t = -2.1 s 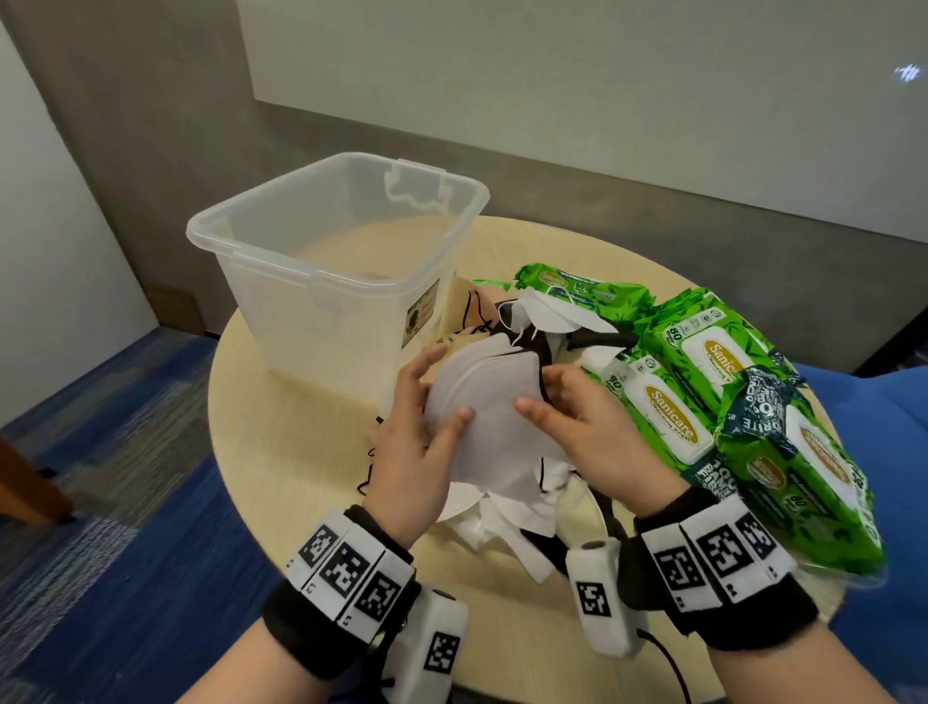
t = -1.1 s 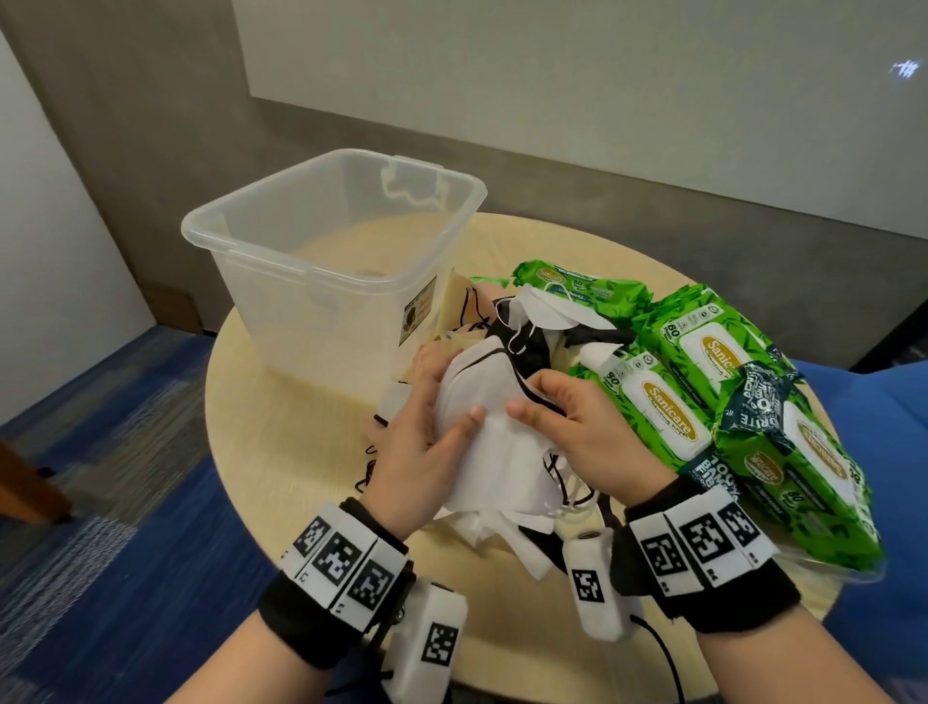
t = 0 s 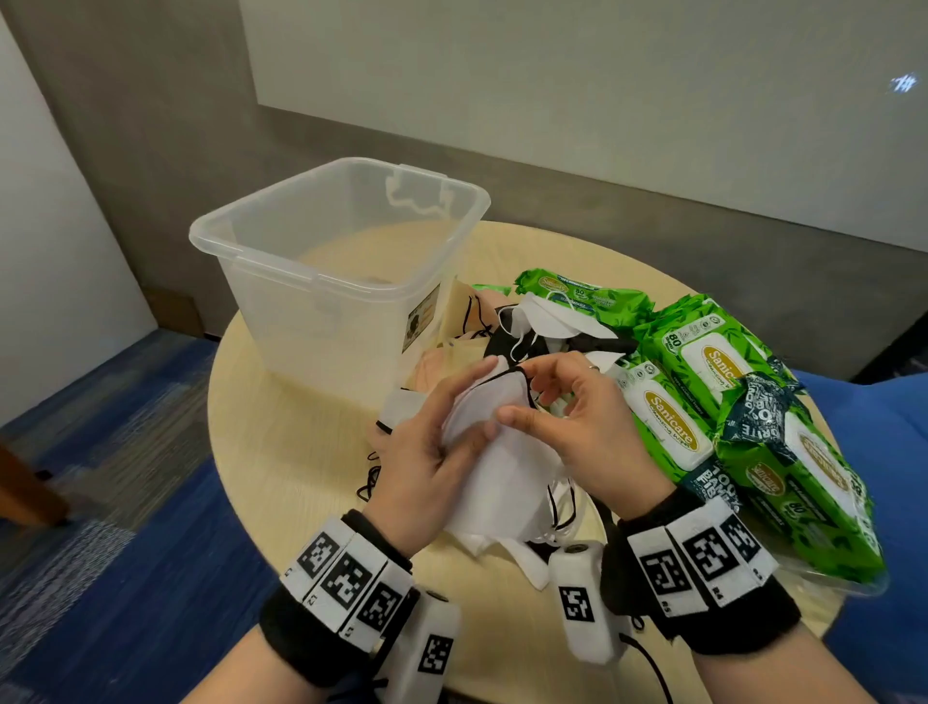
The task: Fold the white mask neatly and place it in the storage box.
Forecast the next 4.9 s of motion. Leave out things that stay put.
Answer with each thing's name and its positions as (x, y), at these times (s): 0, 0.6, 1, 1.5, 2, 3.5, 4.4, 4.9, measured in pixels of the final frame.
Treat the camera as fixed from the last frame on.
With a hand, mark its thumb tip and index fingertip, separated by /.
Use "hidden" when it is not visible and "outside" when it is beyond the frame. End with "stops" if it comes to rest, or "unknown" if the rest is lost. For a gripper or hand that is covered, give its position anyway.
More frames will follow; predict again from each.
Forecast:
stack of white and beige face masks: (500, 453) (502, 449) (494, 448) (490, 450) (440, 393) (402, 389) (470, 391) (470, 402)
white face mask: hidden hidden hidden hidden hidden (531, 382) (487, 384) (481, 402)
left hand: (498, 419)/(502, 360) (493, 425)/(499, 380) (468, 417)/(498, 398) (475, 411)/(493, 397) (422, 393)/(437, 364) (390, 400)/(405, 363) (493, 400)/(484, 358) (491, 408)/(421, 306)
right hand: (492, 413)/(514, 375) (501, 410)/(518, 401) (491, 414)/(504, 372) (502, 414)/(495, 408) (475, 459)/(488, 397) (530, 375)/(533, 395) (512, 391)/(517, 371) (484, 409)/(496, 367)

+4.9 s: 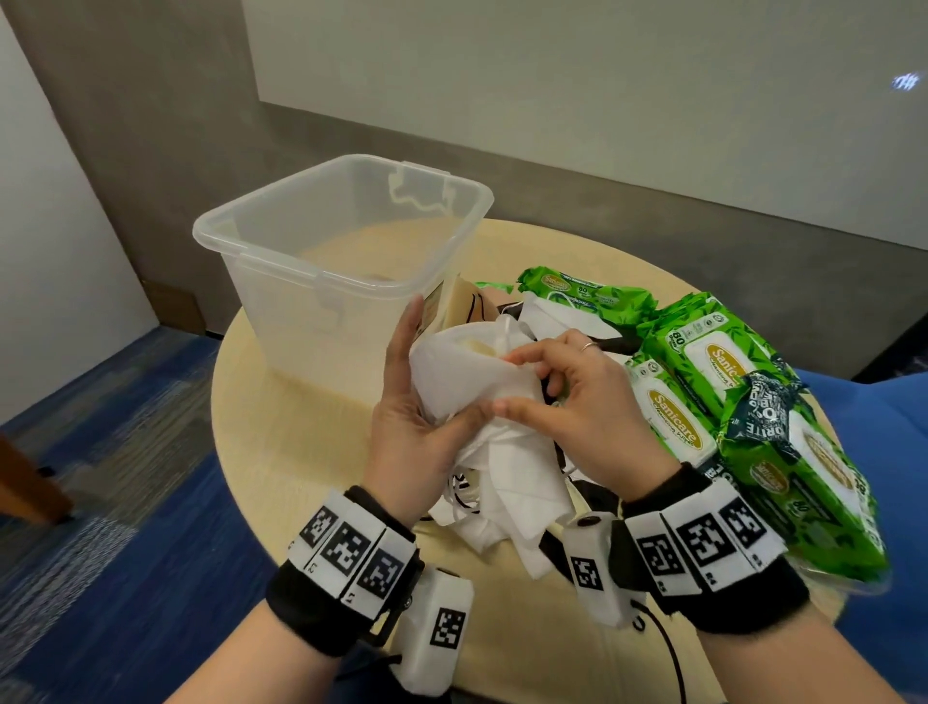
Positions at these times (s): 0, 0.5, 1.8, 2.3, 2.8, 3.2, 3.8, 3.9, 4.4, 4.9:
stack of white and beige face masks: (476, 399) (479, 416) (484, 415) (485, 414) (483, 419) (467, 419) (443, 395) (436, 392) (427, 379) (430, 380)
white face mask: (486, 399) (490, 416) (479, 356) (488, 349) (483, 346) (466, 334) (625, 249) (635, 279) (539, 398) (510, 362)
left hand: (496, 405)/(427, 303) (508, 424)/(487, 376) (496, 432)/(456, 354) (499, 427)/(435, 309) (494, 419)/(501, 404) (496, 422)/(477, 403) (467, 407)/(453, 398) (455, 399)/(448, 383) (441, 378)/(437, 360) (440, 382)/(437, 349)
right hand: (489, 406)/(501, 364) (496, 414)/(502, 411) (524, 336)/(527, 359) (542, 330)/(548, 358) (510, 348)/(523, 360) (511, 317)/(518, 341) (691, 241)/(697, 272) (679, 259)/(697, 276) (516, 430)/(493, 385) (541, 357)/(559, 415)

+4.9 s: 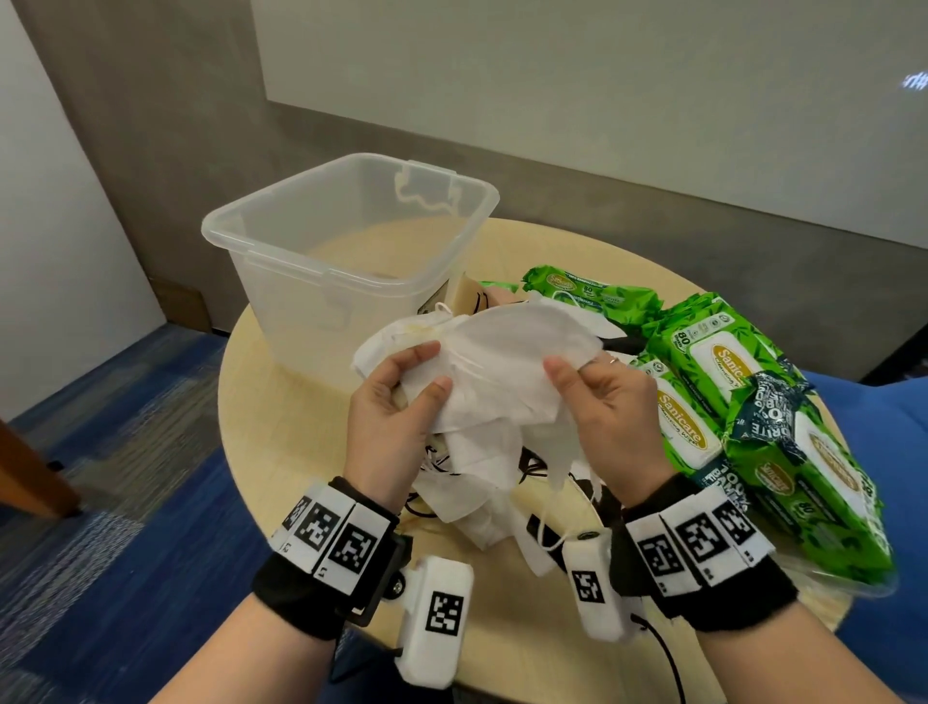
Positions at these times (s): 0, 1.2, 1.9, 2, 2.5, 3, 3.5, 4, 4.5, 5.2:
stack of white and beige face masks: (435, 377) (437, 376) (433, 369) (436, 362) (455, 370) (466, 375) (471, 378) (461, 369) (472, 388) (436, 395)
white face mask: (515, 360) (609, 358) (555, 372) (541, 419) (528, 413) (531, 419) (524, 440) (527, 442) (522, 457) (567, 418)
left hand: (445, 379)/(441, 346) (448, 382)/(434, 350) (444, 390)/(445, 356) (446, 393)/(454, 354) (479, 413)/(488, 359) (496, 415)/(492, 364) (482, 405)/(486, 358) (454, 395)/(458, 343) (504, 442)/(482, 371) (430, 402)/(453, 385)
right hand: (545, 355)/(563, 413) (606, 338)/(652, 280) (555, 362)/(580, 357) (550, 392)/(575, 364) (542, 352)/(563, 355) (515, 392)/(531, 345) (505, 410)/(529, 396) (550, 405)/(540, 400) (534, 407)/(518, 405) (602, 401)/(598, 398)

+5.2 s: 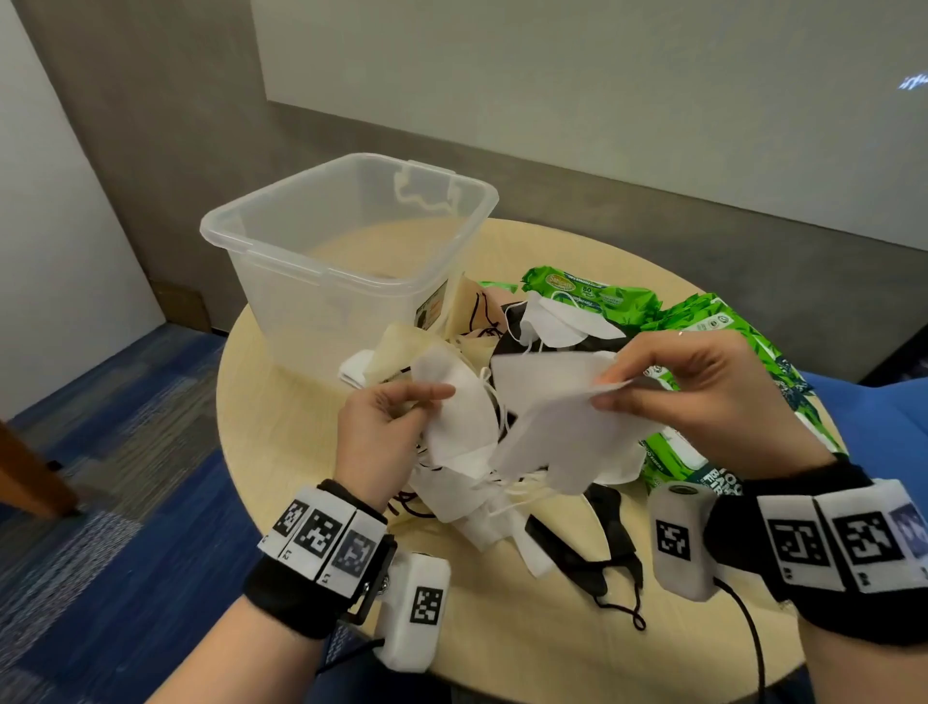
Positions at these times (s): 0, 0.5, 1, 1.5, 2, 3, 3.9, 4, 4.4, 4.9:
stack of white and beige face masks: (435, 395) (462, 378) (460, 380) (462, 384) (468, 386) (467, 388) (460, 382) (458, 379) (443, 377) (450, 384)
white face mask: (566, 418) (525, 434) (513, 446) (520, 454) (516, 459) (515, 461) (509, 462) (507, 457) (519, 443) (487, 456)
left hand: (429, 403)/(452, 385) (483, 397)/(499, 387) (459, 386)/(489, 385) (475, 389)/(502, 395) (481, 405)/(506, 389) (469, 412)/(501, 377) (466, 400)/(489, 360) (459, 389)/(481, 355) (449, 389)/(448, 339) (457, 395)/(454, 349)
right hand: (600, 401)/(597, 399) (533, 392)/(542, 388) (517, 407)/(519, 402) (519, 414)/(526, 395) (505, 418)/(496, 381) (497, 413)/(516, 397) (487, 409)/(514, 399) (493, 409)/(515, 401) (507, 407)/(504, 402) (488, 413)/(483, 409)

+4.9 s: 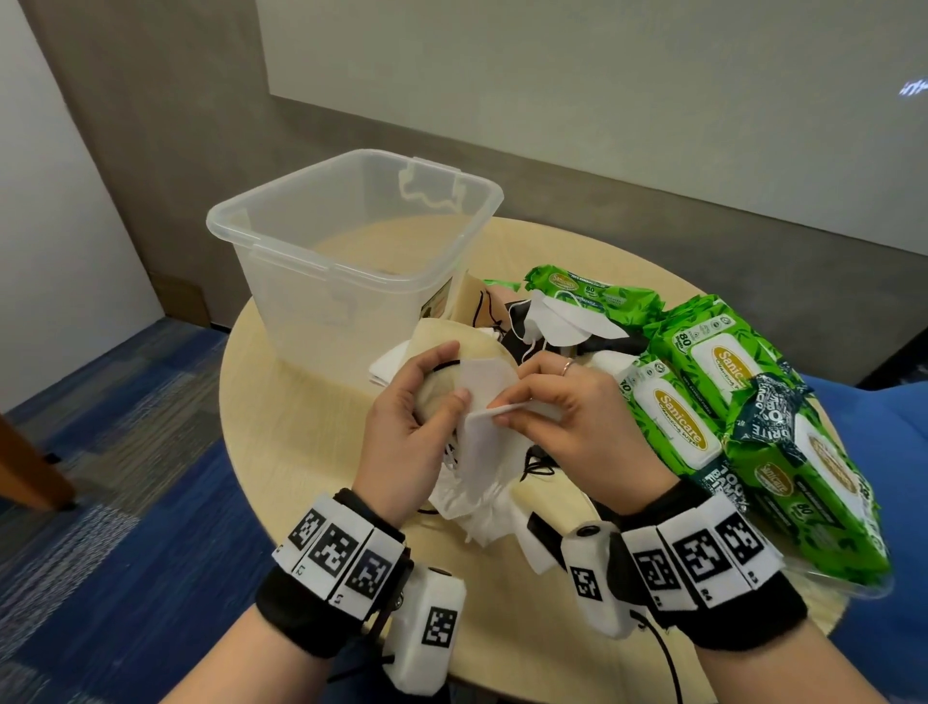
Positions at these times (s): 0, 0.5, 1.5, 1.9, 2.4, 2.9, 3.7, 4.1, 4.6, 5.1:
stack of white and beige face masks: (457, 380) (434, 386) (460, 397) (462, 383) (466, 392) (465, 389) (464, 382) (431, 379) (471, 417) (496, 440)
white face mask: (493, 453) (541, 489) (525, 445) (542, 504) (517, 432) (518, 432) (496, 437) (528, 465) (529, 450) (513, 457)
left hand: (463, 391)/(461, 345) (432, 364)/(461, 386) (480, 409)/(491, 406) (460, 384)/(478, 381) (490, 399)/(503, 398) (490, 396)/(506, 398) (486, 412)/(457, 334) (418, 377)/(444, 340) (481, 408)/(495, 396) (504, 416)/(523, 398)
right hand: (494, 410)/(489, 406) (534, 456)/(528, 460) (552, 397)/(543, 396) (534, 452)/(534, 432) (513, 367)/(524, 361) (495, 407)/(505, 376) (497, 404)/(510, 397) (531, 451)/(546, 439) (531, 428)/(538, 416) (503, 448)/(517, 434)

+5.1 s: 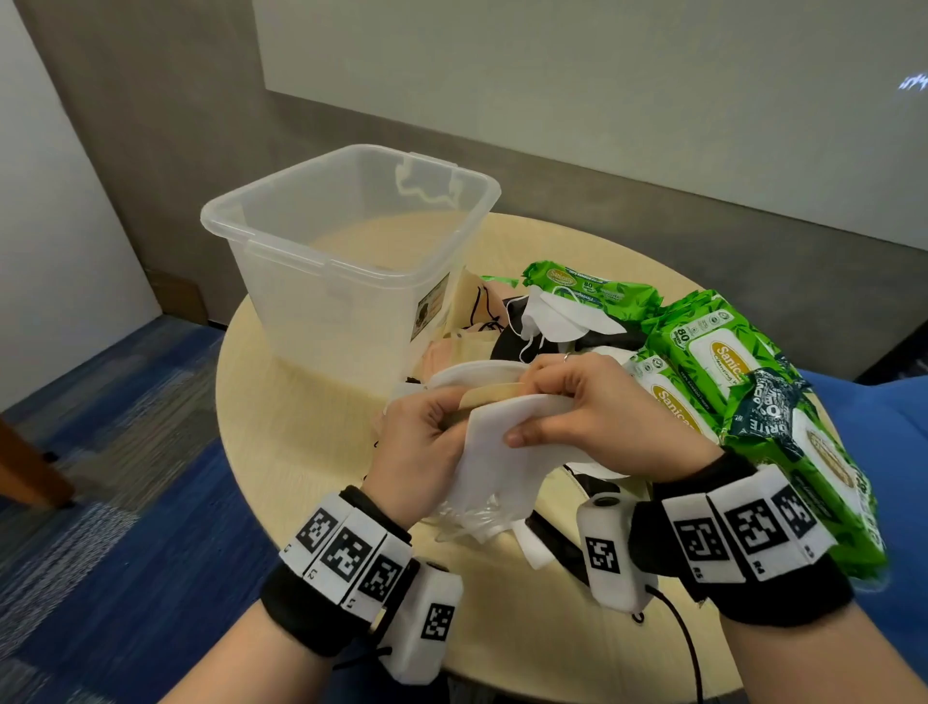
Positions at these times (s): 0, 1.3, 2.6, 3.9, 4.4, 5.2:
stack of white and beige face masks: (493, 435) (514, 456) (527, 418) (495, 394) (499, 392) (474, 385)
left hand: (501, 412)/(520, 394) (484, 412)/(511, 386) (508, 402)/(507, 328) (478, 396)/(492, 376) (478, 399)/(488, 392) (456, 372)/(473, 352)
right hand: (500, 444)/(514, 430) (501, 446)/(507, 395) (506, 388)/(525, 342) (569, 446)/(537, 406) (521, 370)/(507, 343) (546, 347)/(571, 304)

